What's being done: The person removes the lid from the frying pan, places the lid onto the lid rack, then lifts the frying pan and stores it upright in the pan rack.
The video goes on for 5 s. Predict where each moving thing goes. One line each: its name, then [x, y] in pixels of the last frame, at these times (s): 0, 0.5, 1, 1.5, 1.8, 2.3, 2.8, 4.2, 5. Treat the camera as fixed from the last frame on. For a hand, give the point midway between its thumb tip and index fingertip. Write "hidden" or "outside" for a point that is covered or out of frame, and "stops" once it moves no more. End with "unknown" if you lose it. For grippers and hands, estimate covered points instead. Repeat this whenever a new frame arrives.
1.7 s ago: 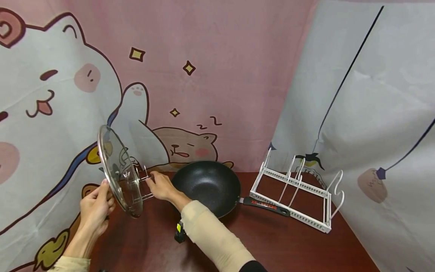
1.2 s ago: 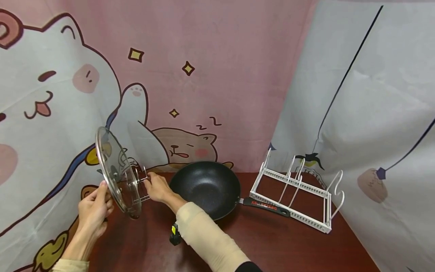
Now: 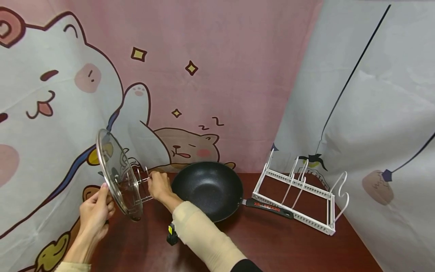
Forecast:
glass pan lid with metal rim: [120, 175] [118, 175] [119, 176] [118, 175] [119, 173] [122, 172] [124, 171] stops
left hand: [111, 191] [110, 192] [111, 192] [111, 189] [111, 188] [115, 183] [117, 184] [121, 183] [117, 183]

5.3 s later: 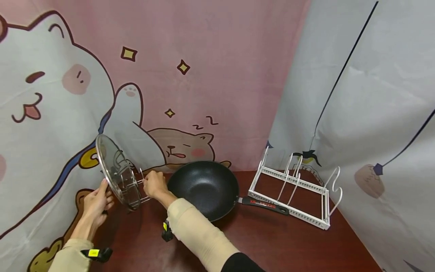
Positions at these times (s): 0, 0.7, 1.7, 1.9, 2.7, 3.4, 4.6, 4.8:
right hand: [147, 182] [147, 182] [147, 184] [146, 181] [146, 182] [154, 189] [181, 201] [187, 203]

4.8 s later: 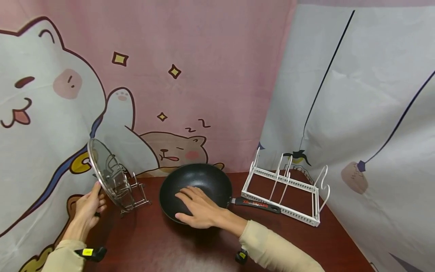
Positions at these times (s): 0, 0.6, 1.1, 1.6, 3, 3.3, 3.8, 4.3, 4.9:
right hand: [180, 205] [201, 206] [221, 203] [241, 199] [255, 205] [257, 207] stops

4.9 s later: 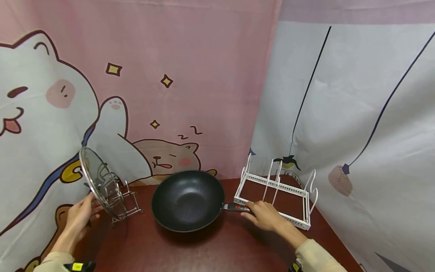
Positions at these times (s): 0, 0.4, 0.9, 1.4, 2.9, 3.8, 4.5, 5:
left hand: [100, 194] [91, 193] [92, 199] [93, 205] [154, 220] [166, 213] stops

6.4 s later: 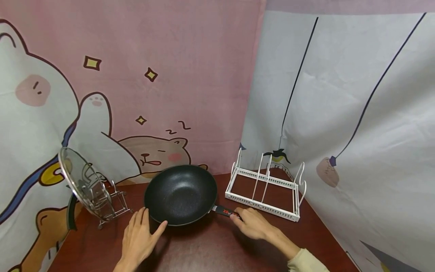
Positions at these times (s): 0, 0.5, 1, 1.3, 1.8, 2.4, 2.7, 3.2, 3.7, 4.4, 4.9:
black frying pan: [181, 196] [181, 195] [182, 195] [183, 194] [184, 195] [185, 196] [184, 195] [186, 195] [187, 195] stops
left hand: [160, 215] [159, 214] [159, 210] [158, 209] [163, 212] [165, 215] [165, 214] [164, 212] [163, 208] [164, 205] [167, 210]
right hand: [238, 219] [236, 222] [233, 229] [232, 233] [230, 236] [226, 241] [224, 243] [220, 249] [215, 252] [207, 257] [204, 258]

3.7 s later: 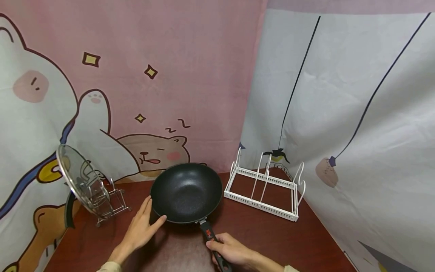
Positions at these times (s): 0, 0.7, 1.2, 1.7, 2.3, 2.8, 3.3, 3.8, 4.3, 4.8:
left hand: [162, 207] [162, 203] [166, 209] [168, 212] [168, 210] [169, 209] [175, 215] [185, 231] [193, 247] [197, 251]
right hand: [213, 251] [206, 256] [202, 257] [198, 257] [193, 257] [191, 256] [193, 258] [200, 247] [200, 239] [196, 235]

